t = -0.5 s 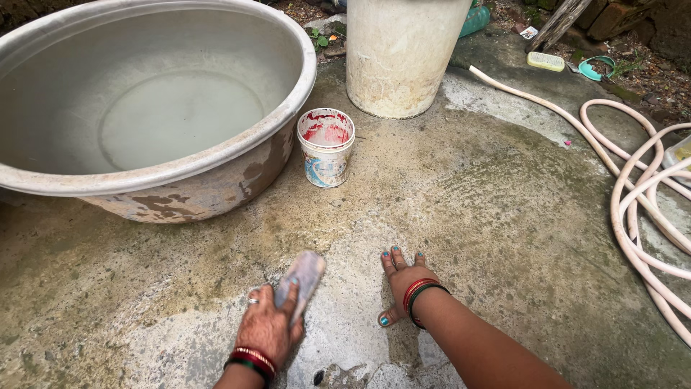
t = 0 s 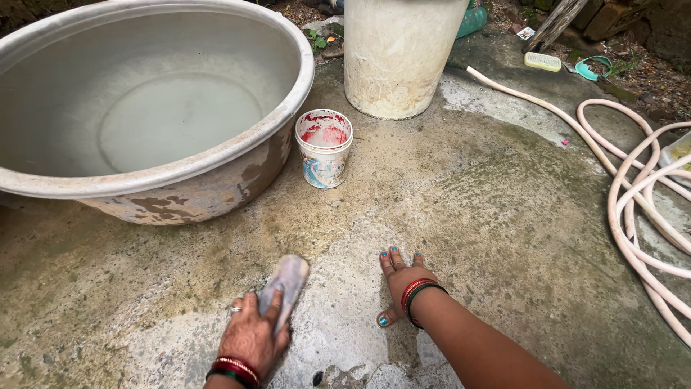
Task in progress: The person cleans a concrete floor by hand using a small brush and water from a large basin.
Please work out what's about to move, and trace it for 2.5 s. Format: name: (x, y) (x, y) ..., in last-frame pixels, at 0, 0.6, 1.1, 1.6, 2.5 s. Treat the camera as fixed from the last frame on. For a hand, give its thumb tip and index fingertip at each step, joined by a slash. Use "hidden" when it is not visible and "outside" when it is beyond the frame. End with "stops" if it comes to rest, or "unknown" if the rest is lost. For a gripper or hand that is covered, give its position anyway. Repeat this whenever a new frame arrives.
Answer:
small plastic scrub brush: (283, 290) (357, 280) (386, 250) (394, 239) (297, 291)
left hand: (281, 326)/(276, 293) (352, 333)/(329, 285) outside/(244, 311) stops
right hand: (383, 327)/(385, 254) (361, 280)/(377, 253) (377, 272)/(391, 244) (379, 270)/(397, 251) (323, 318)/(311, 288)

